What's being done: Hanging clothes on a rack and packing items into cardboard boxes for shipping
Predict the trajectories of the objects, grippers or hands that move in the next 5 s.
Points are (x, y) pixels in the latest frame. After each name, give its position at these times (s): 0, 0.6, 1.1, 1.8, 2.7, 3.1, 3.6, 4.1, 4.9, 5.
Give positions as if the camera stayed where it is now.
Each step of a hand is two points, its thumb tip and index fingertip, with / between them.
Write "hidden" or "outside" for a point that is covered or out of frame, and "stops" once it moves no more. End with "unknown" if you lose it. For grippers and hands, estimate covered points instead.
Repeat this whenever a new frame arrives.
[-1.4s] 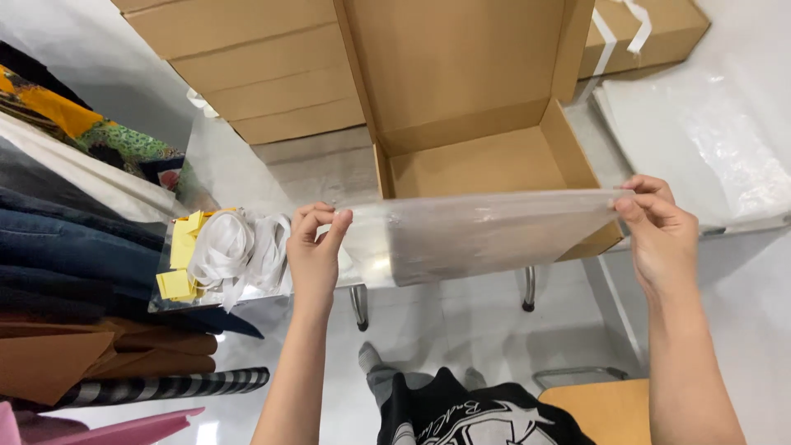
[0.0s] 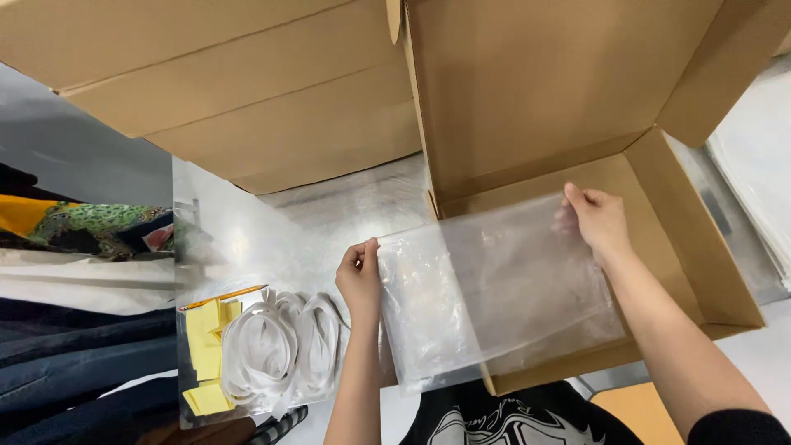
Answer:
clear plastic bag: (492, 290) (472, 284) (466, 272) (506, 278) outside outside outside outside outside outside
left hand: (372, 242)/(375, 248) (360, 230)/(367, 245) (387, 247)/(356, 236) (395, 262)/(401, 295) outside (765, 177)/(766, 181) (740, 181)/(723, 186) (735, 182)/(724, 182) (740, 166)/(727, 154) (790, 144)/(790, 128)
right hand: (555, 186)/(552, 205) (554, 219)/(548, 218) (561, 234)/(564, 224) (593, 274)/(587, 273) outside outside outside outside outside outside

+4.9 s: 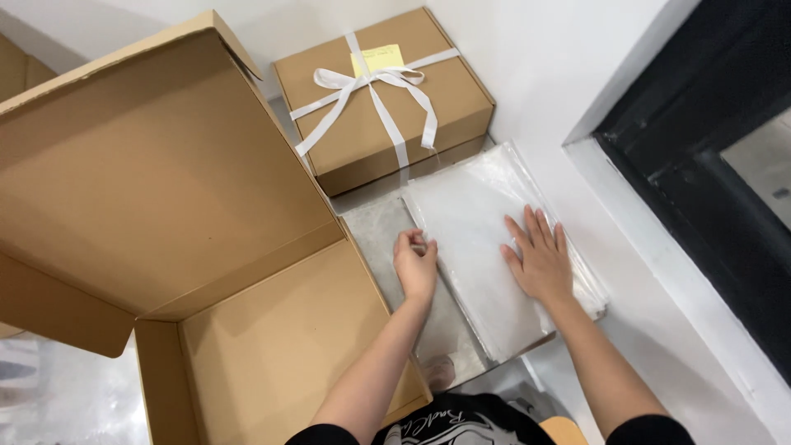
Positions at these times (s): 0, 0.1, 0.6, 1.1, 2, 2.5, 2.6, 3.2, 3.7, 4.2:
left hand: (430, 244)/(419, 235) (441, 227)/(435, 214) (486, 218)/(483, 193) (486, 221)/(488, 192) (498, 195)/(496, 174) (503, 191)/(502, 178) (506, 194)/(502, 178) (512, 207)/(505, 181) stops
right hand: (502, 248)/(506, 220) (503, 246)/(506, 218) (504, 245)/(510, 217) (487, 215)/(487, 186) (481, 193)/(489, 164) (485, 214)/(509, 185) (485, 225)/(515, 194) (477, 284)/(520, 238) (483, 313)/(527, 262) (487, 336)/(536, 282)

